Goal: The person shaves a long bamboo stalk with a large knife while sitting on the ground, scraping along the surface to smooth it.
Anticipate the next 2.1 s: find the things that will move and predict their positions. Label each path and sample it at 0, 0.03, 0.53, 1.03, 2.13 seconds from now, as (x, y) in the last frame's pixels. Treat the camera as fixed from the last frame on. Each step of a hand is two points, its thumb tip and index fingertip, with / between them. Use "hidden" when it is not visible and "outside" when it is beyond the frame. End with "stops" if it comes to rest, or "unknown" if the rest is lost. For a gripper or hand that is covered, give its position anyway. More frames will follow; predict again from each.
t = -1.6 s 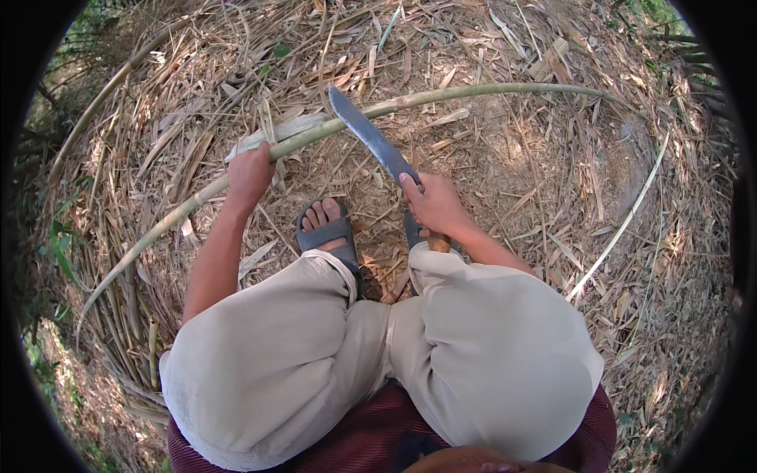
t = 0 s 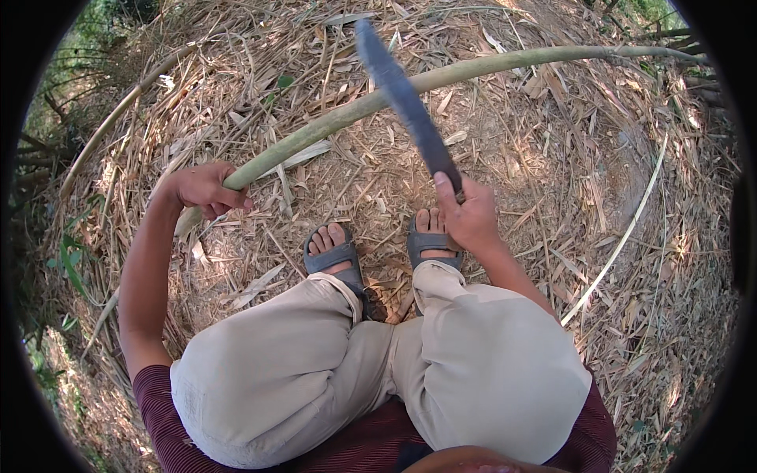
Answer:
long green bamboo stalk: (355, 110) (344, 116) (359, 104) (360, 130) (367, 131)
large knife with wooden handle: (416, 118) (389, 142) (456, 110) (427, 128) (452, 126)
left hand: (250, 206)/(227, 203) (248, 207)/(226, 203) (242, 212)/(219, 204) (256, 223)/(237, 220) (264, 215)/(247, 215)
right hand: (438, 179)/(439, 196) (427, 190)/(434, 202) (433, 161)/(431, 180) (447, 176)/(449, 196) (439, 184)/(442, 204)

